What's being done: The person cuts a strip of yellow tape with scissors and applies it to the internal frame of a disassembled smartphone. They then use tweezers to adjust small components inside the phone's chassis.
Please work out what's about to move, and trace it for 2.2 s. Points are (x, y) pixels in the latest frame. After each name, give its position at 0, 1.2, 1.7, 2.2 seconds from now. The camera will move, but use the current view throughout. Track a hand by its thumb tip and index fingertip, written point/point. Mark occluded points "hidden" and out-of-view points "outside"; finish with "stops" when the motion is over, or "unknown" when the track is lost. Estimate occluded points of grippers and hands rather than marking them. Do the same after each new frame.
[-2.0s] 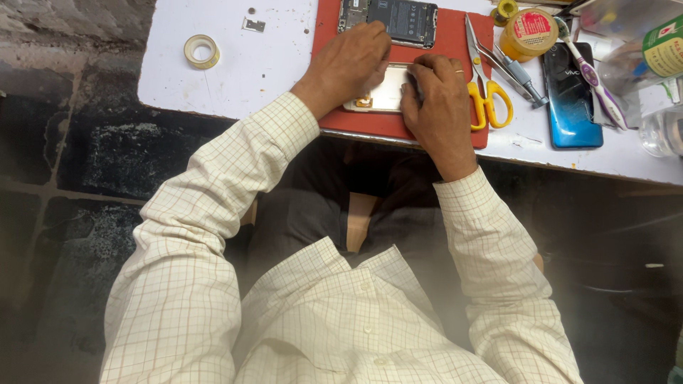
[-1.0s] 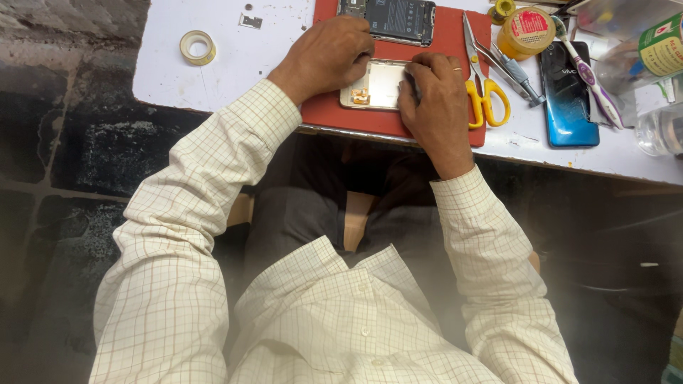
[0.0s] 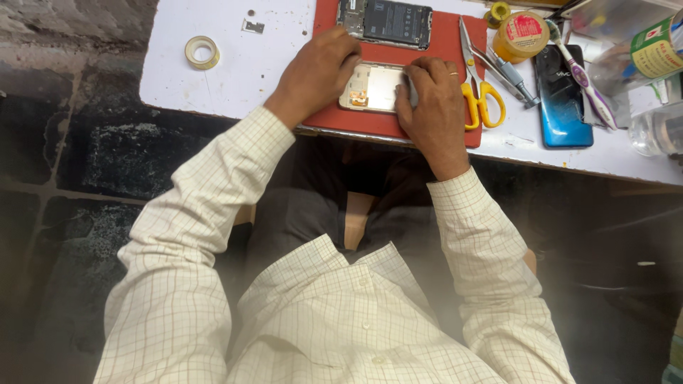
gold phone back cover: (385, 89) (425, 58) (441, 52) (412, 49)
opened smartphone body with black battery: (384, 21) (391, 14) (375, 71) (387, 95)
left hand: (358, 59)/(354, 53) (357, 45)/outside (342, 97)/(342, 38) (371, 75)/(369, 27)
right hand: (402, 86)/(408, 69) (407, 86)/(477, 31) (418, 78)/(501, 40) (407, 80)/(451, 19)

